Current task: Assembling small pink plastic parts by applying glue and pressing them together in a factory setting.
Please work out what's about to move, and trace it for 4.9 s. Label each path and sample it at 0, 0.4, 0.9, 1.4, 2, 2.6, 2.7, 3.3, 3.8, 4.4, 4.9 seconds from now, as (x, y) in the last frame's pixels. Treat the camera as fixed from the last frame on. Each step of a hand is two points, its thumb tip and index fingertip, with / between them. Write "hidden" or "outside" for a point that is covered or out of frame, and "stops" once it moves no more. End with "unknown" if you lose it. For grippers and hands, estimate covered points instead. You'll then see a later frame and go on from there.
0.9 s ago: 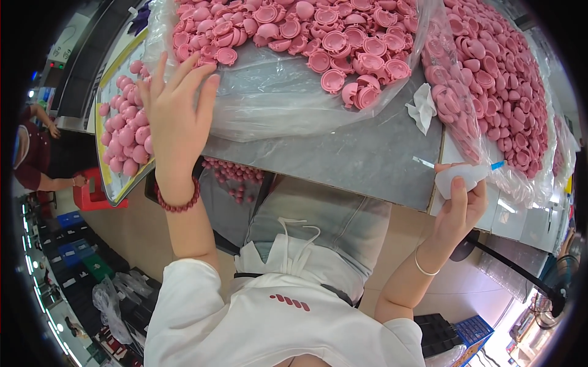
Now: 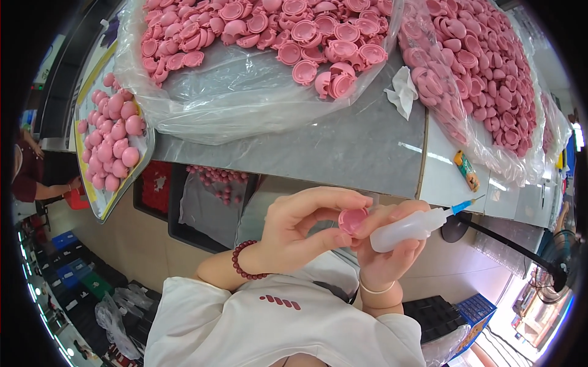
white glue bottle with blue nozzle: (409, 229) (447, 256) (417, 270) (426, 265) (456, 245) (413, 127) stops
pink plastic domed cap: hidden hidden hidden hidden hidden hidden hidden (498, 128) (417, 167) (369, 224) (362, 224)
left hand: (351, 242)/(352, 204) (343, 243)/(353, 194) (343, 246)/(348, 198) (341, 252)/(349, 201) (335, 235)/(343, 207) (328, 246)/(343, 196) (333, 249)/(344, 195) (332, 236)/(359, 197) (340, 241)/(352, 191) (350, 238)/(362, 200) (350, 249)/(361, 203)
right hand: (420, 248)/(398, 211) (440, 292)/(455, 228) (411, 319)/(415, 238) (428, 319)/(427, 228) (457, 257)/(471, 203) (488, 132)/(510, 117) (496, 128)/(509, 114) (491, 123)/(496, 114) (419, 180)/(428, 162) (367, 233)/(378, 216) (355, 232)/(364, 225)

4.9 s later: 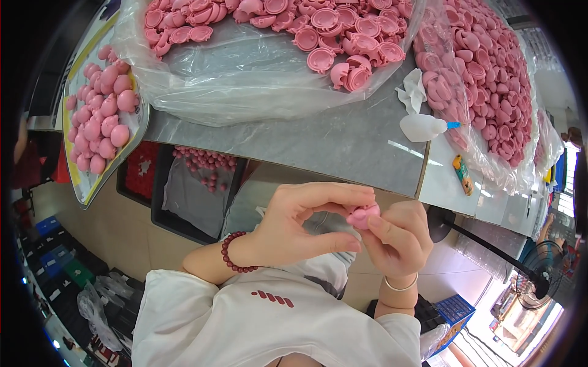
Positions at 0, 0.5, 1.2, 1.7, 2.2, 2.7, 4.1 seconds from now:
white glue bottle with blue nozzle: (424, 128) (424, 128) (451, 153) (447, 159) (441, 159) (413, 238) (426, 269)
pink plastic half-shell: (361, 215) (350, 215) (343, 213) (162, 102) hidden hidden hidden
pink plastic domed cap: (366, 219) (357, 217) (344, 210) (164, 100) hidden hidden hidden
pink plastic half-shell: (200, 33) (200, 33) (200, 33) (200, 33) (200, 30) (367, 221) (357, 216)
left hand: (354, 243)/(367, 197) (345, 241)/(355, 197) (325, 221)/(357, 196) (184, 118)/(161, 85) (215, 51)/(211, 37) (352, 225)/(361, 196) (340, 244)/(345, 192)
right hand: (356, 226)/(370, 220) (447, 183)/(471, 164) (448, 152)/(449, 138) (439, 156)/(444, 144) (437, 158)/(439, 146) (399, 250)/(392, 210) (414, 326)/(422, 234)

